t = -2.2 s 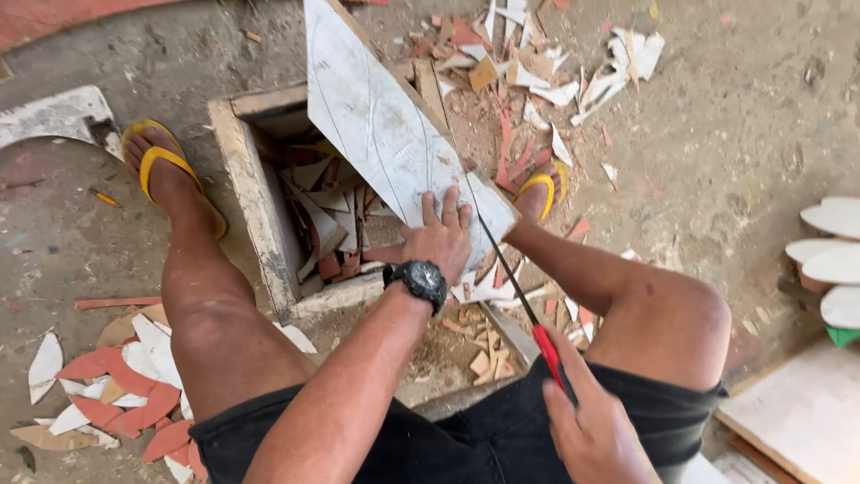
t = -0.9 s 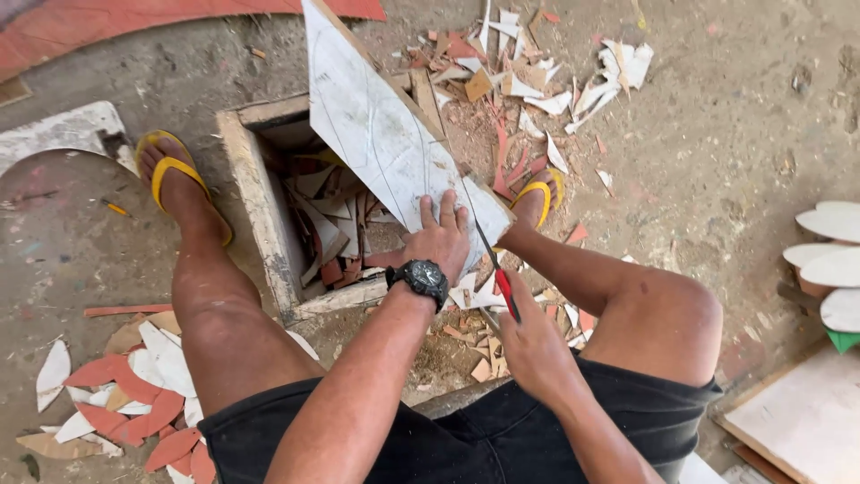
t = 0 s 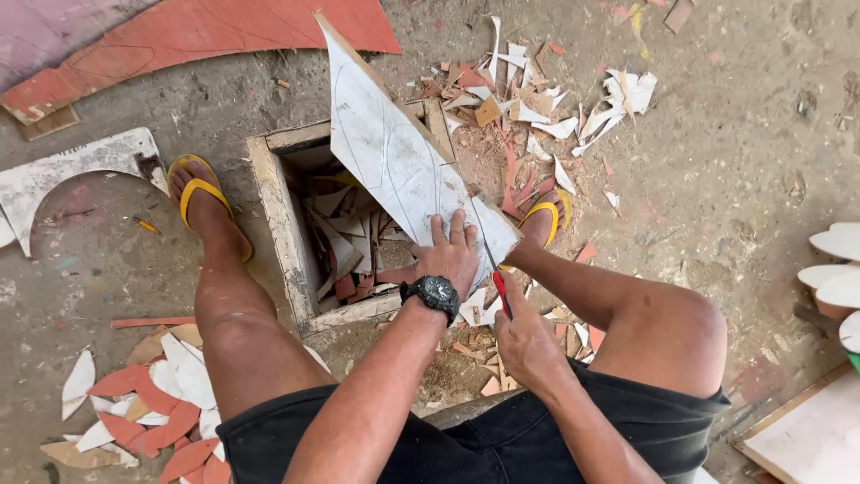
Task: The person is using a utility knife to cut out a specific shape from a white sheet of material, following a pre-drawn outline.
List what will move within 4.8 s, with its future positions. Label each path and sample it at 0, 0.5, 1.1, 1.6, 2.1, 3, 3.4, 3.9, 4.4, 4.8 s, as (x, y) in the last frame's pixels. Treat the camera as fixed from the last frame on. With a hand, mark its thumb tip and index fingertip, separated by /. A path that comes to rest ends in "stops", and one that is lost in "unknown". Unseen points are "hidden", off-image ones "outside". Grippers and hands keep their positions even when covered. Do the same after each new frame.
white board with drawn outlines: (406, 168) (382, 179) (383, 184) (383, 182) (386, 180) (386, 188) (388, 186) (387, 187) (386, 184) (382, 179)
red-handled narrow saw knife: (497, 280) (493, 279) (494, 282) (506, 301) (546, 363) (499, 285) (508, 306) (501, 288) (507, 297) (510, 311)
left hand: (450, 281)/(471, 227) (447, 270)/(472, 232) (459, 295)/(472, 240) (447, 270)/(474, 232) (444, 264)/(474, 229) (462, 267)/(476, 239) (471, 272)/(477, 233) (462, 273)/(479, 235) (475, 268)/(480, 236) (459, 264)/(474, 229)
right hand: (497, 314)/(502, 271) (496, 310)/(500, 270) (497, 313)/(500, 272) (511, 331)/(508, 295) (559, 420)/(560, 358) (503, 318)/(505, 280) (513, 342)/(513, 298) (506, 319)/(508, 278) (509, 329)/(516, 292) (509, 344)/(519, 299)

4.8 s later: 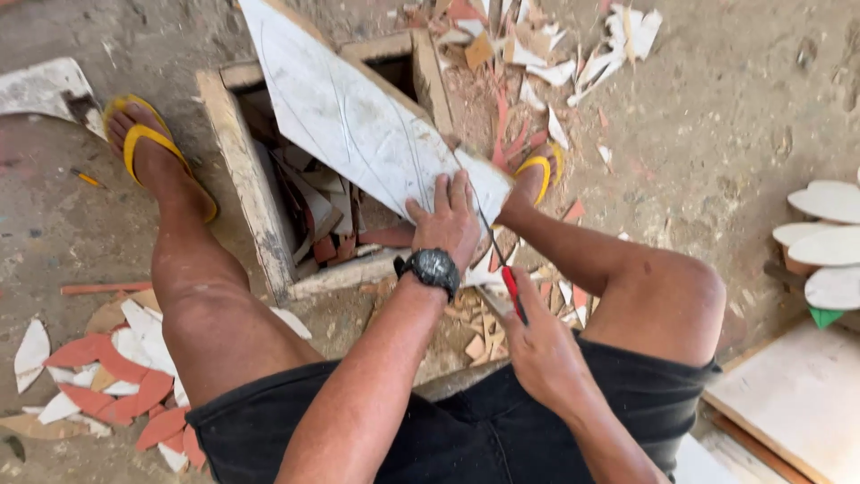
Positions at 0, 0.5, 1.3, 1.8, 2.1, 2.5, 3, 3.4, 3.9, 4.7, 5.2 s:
white board with drawn outlines: (364, 124) (363, 128) (365, 131) (352, 135) (352, 139) (361, 134) (361, 136) (362, 137) (360, 141) (345, 136) (352, 141)
red-handled narrow saw knife: (508, 274) (540, 323) (497, 251) (499, 259) (498, 260) (517, 280) (507, 265) (533, 308) (521, 285) (540, 330) (512, 274)
left hand: (449, 222)/(465, 184) (452, 225)/(469, 188) (463, 225)/(471, 190) (464, 274)/(471, 204) (453, 257)/(470, 207) (454, 228)/(475, 201) (446, 235)/(476, 205) (456, 237)/(477, 203) (462, 233)/(478, 200) (461, 231)/(466, 195) (460, 228)/(470, 195)
right hand: (507, 310)/(516, 261) (548, 372)/(550, 315) (500, 285)/(503, 242) (505, 295)/(505, 252) (504, 297)/(506, 253) (521, 324)/(521, 280) (510, 297)/(516, 257) (543, 350)/(535, 305) (524, 323)/(536, 277) (549, 383)/(553, 326) (513, 314)/(520, 271)

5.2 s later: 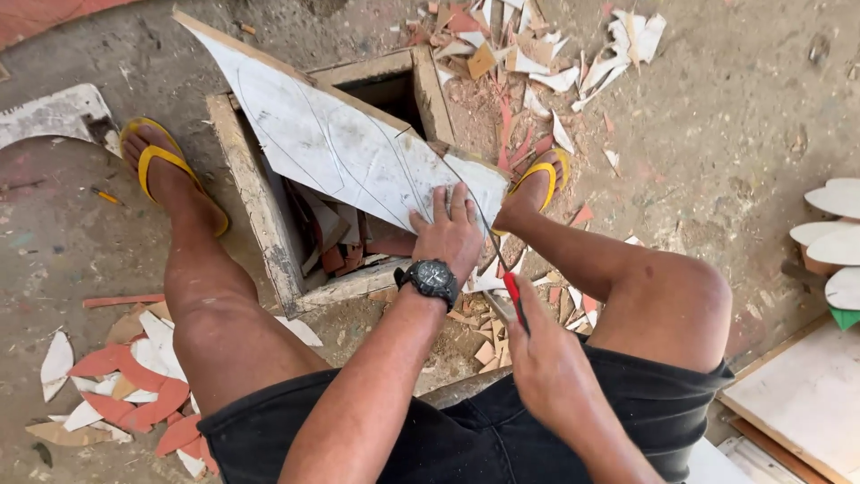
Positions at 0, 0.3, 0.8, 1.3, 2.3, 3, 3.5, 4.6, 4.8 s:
red-handled narrow saw knife: (509, 280) (538, 344) (499, 277) (509, 278) (513, 299) (514, 311) (514, 291) (514, 297) (496, 278)
right hand: (510, 320)/(517, 276) (545, 399)/(553, 341) (503, 318)/(504, 271) (515, 316)/(518, 270) (517, 342)/(519, 294) (518, 357)/(525, 306) (519, 331)/(525, 286) (514, 338)/(523, 292) (497, 314)/(504, 275)

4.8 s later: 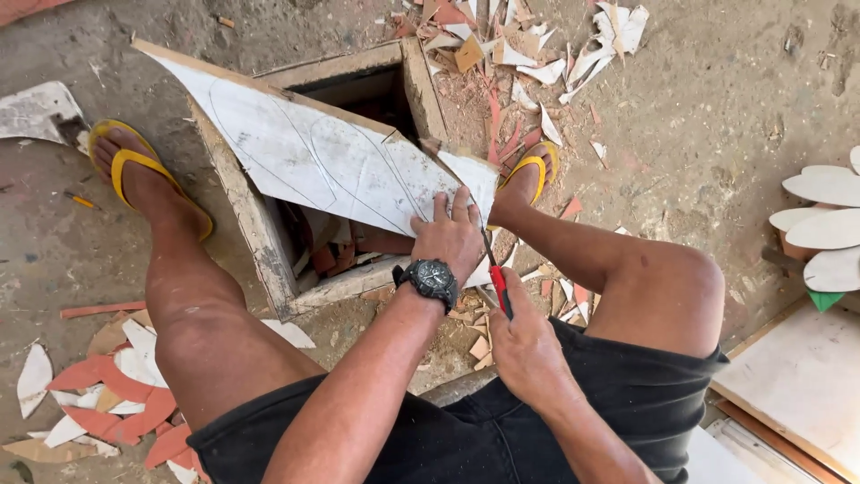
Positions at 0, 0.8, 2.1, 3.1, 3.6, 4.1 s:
white board with drawn outlines: (332, 159) (324, 160) (333, 252) (326, 252) stops
red-handled narrow saw knife: (496, 274) (493, 257) (496, 239) (504, 259) (508, 261) (518, 280)
left hand: (461, 235)/(472, 203) (452, 207)/(459, 169) (427, 234)/(405, 194) (443, 245)/(472, 213) stops
right hand: (498, 311)/(504, 271) (499, 289)/(501, 256) (499, 272)/(500, 231) (507, 291)/(509, 250) (511, 294)/(516, 255) (525, 318)/(526, 274)

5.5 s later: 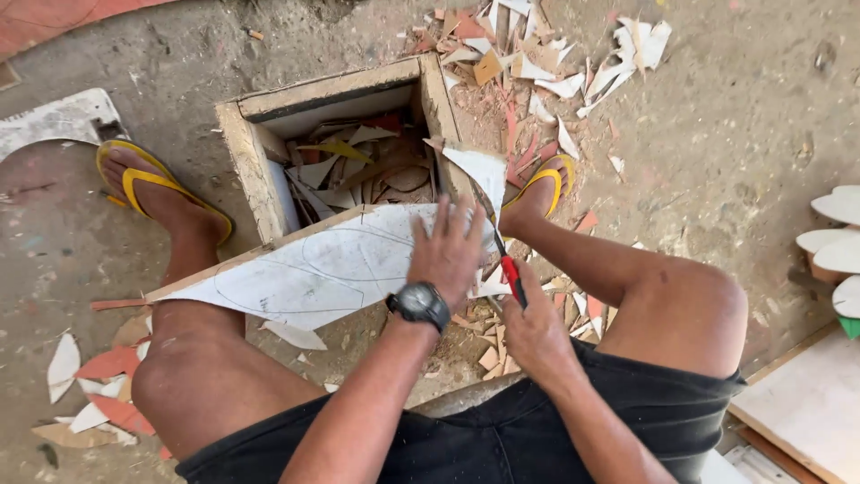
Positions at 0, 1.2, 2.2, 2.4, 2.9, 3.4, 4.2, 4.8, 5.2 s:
white board with drawn outlines: (336, 263) (372, 297) (371, 296) (368, 298) (376, 303) (394, 307) (407, 305) (419, 299) (429, 296)
red-handled narrow saw knife: (508, 265) (498, 216) (545, 292) (523, 260) (515, 267) (508, 261) (548, 317) (534, 291) (543, 297)
left hand: (486, 242)/(482, 212) (490, 205)/(444, 199) (477, 213)/(451, 210) (479, 212)/(450, 210) (476, 210)/(451, 215) (477, 213)/(449, 219) (478, 210)/(444, 224) (477, 207)/(447, 217) (478, 203)/(447, 209)
right hand: (504, 299)/(510, 257) (495, 248)/(496, 207) (563, 342)/(559, 283) (534, 295)/(527, 255) (523, 307)/(523, 261) (511, 296)/(518, 253) (557, 366)/(557, 309) (542, 336)/(552, 289) (552, 336)/(551, 291)

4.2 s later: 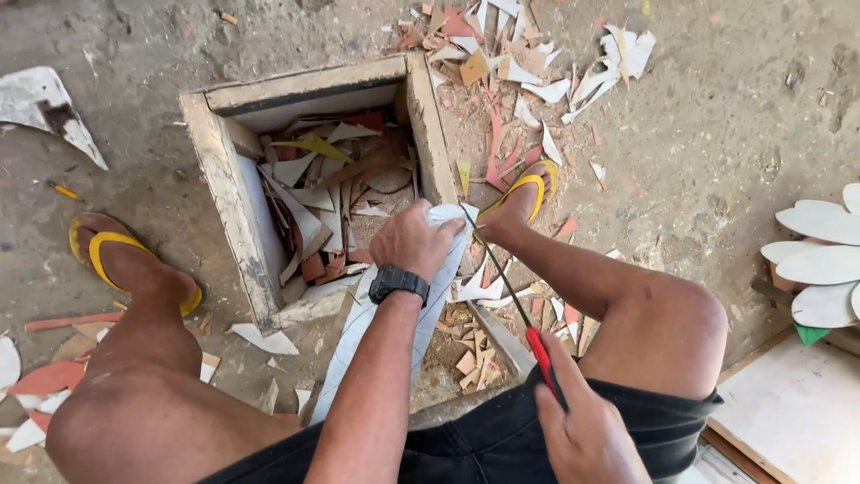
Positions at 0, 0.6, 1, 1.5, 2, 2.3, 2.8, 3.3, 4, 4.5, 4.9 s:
white board with drawn outlines: (387, 316) (399, 310) (410, 307) (417, 300) (428, 305) (432, 306) (435, 302) (442, 297) (454, 297) (454, 298) (458, 292)
red-handled narrow saw knife: (532, 335) (519, 308) (529, 315) (522, 307) (504, 284) (486, 264) (478, 242) (493, 266) (485, 245) (473, 223) (515, 292)
left hand: (463, 219)/(428, 233) (462, 217)/(430, 225) (463, 213)/(431, 216) (461, 213)/(430, 215) (462, 210)/(431, 226) (464, 214)/(430, 221) (452, 192)/(423, 195) (451, 190)/(424, 189) (453, 192)/(433, 205) (452, 191)/(435, 210) (448, 190)/(435, 213)
right hand: (540, 387)/(542, 326) (527, 356)/(538, 306) (537, 358)/(537, 309) (527, 352)/(535, 303) (510, 318)/(518, 279) (487, 301)/(493, 259) (480, 277)/(487, 233) (493, 304)/(500, 260) (488, 285)/(488, 240) (474, 257)/(480, 215) (522, 338)/(524, 286)

